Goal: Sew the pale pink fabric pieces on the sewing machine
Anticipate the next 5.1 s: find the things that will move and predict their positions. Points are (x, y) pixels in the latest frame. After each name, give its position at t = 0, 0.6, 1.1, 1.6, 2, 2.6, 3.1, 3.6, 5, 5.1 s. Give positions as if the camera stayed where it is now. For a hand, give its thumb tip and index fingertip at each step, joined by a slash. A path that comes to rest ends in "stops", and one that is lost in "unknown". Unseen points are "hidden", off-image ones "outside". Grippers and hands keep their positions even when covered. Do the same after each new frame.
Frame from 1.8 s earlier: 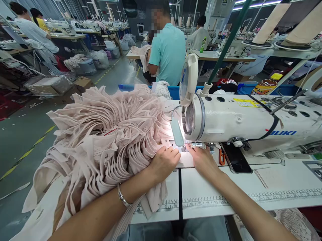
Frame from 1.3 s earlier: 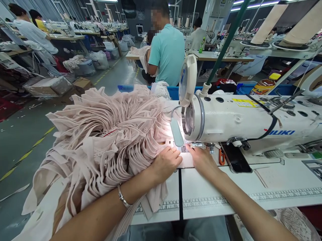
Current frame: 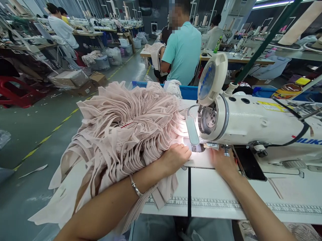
left hand: (192, 158)/(184, 158) (192, 159)/(184, 159) (192, 158)/(183, 159) (189, 156)/(183, 158) (190, 155)/(183, 158) (191, 158)/(184, 158) (183, 155)/(186, 159) (188, 165)/(196, 162) (190, 163)/(201, 159) (190, 164)/(199, 159)
right hand: (213, 150)/(209, 148) (210, 155)/(197, 150) (210, 156)/(196, 147) (210, 157)/(196, 148) (210, 156)/(196, 147) (209, 157)/(197, 149) (205, 149)/(203, 148) (208, 151)/(207, 152) (202, 157)/(200, 157) (202, 155)/(200, 157)

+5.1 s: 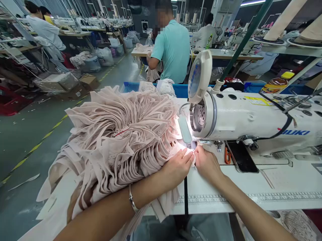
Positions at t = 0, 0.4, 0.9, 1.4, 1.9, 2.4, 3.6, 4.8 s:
pale pink fabric piece: (187, 152) (191, 154) (190, 155) (193, 155) (193, 153) (193, 153) (189, 151) (189, 151)
left hand: (186, 162)/(194, 157) (187, 161)/(193, 157) (185, 158)/(186, 163) (190, 160)/(194, 156) (188, 157)/(191, 156) (188, 154)/(191, 155) (183, 153)/(188, 152) (182, 154)/(186, 156)
right hand: (197, 153)/(195, 155) (196, 159)/(193, 153) (199, 154)/(191, 148) (200, 153)/(191, 147) (202, 152)/(190, 146) (200, 151)/(190, 147) (200, 153)/(193, 149) (202, 155)/(192, 156)

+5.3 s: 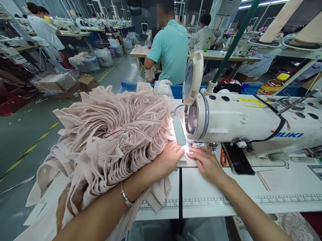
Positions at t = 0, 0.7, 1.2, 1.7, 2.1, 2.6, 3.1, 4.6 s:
pale pink fabric piece: hidden hidden hidden hidden hidden (178, 151) (183, 155) (178, 153)
left hand: (178, 153)/(182, 156) (181, 154)/(178, 160) (171, 152)/(172, 153) (176, 144)/(177, 145) (177, 145)/(177, 146) (177, 152)/(176, 161) (183, 157)/(181, 165) (173, 152)/(180, 153)
right hand: (198, 157)/(188, 156) (199, 155)/(185, 148) (199, 154)/(188, 146) (200, 154)/(188, 150) (201, 154)/(189, 148) (200, 154)/(188, 150) (200, 156)/(188, 148) (203, 147)/(199, 146)

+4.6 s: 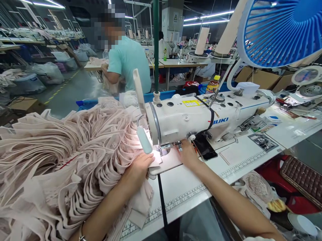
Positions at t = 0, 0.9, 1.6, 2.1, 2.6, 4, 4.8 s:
pale pink fabric piece: (154, 161) (161, 163) (161, 161) (160, 162) (162, 162) (166, 161) (165, 159)
left hand: (148, 162)/(156, 161) (157, 172)/(163, 164) (155, 169)/(161, 162) (151, 165)/(159, 156) (162, 170)/(166, 161) (162, 166)/(165, 163) (160, 164)/(163, 160)
right hand: (177, 147)/(174, 147) (173, 156)/(173, 156) (180, 156)/(173, 157) (169, 157)/(170, 157) (169, 155)/(169, 158) (174, 157)/(163, 152) (174, 155)/(163, 152)

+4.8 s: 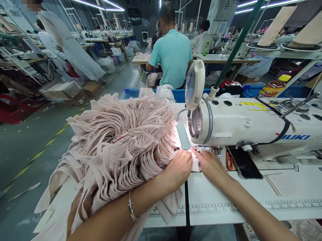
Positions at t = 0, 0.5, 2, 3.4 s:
left hand: (188, 162)/(191, 160) (185, 159)/(185, 163) (188, 165)/(184, 168) (183, 160)/(186, 163)
right hand: (203, 158)/(191, 151) (203, 157)/(191, 152) (196, 164)/(191, 163) (203, 161)/(192, 163)

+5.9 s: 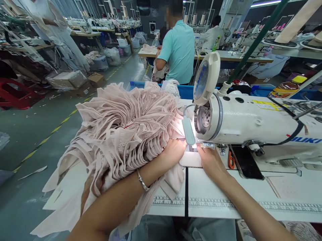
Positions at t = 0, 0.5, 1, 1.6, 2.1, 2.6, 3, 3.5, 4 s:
left hand: (183, 145)/(183, 146) (180, 147)/(181, 148) (187, 153)/(184, 159) (189, 158)/(186, 165) (185, 156)/(185, 163) (178, 155)/(189, 153) (176, 159)/(189, 162) (186, 159)/(192, 158) (183, 157)/(188, 153)
right hand: (206, 154)/(196, 151) (207, 155)/(193, 145) (207, 156)/(193, 146) (205, 155)/(193, 146) (202, 152)/(194, 146) (215, 144)/(211, 140) (215, 149)/(211, 141) (218, 154)/(212, 153) (200, 156)/(199, 154)

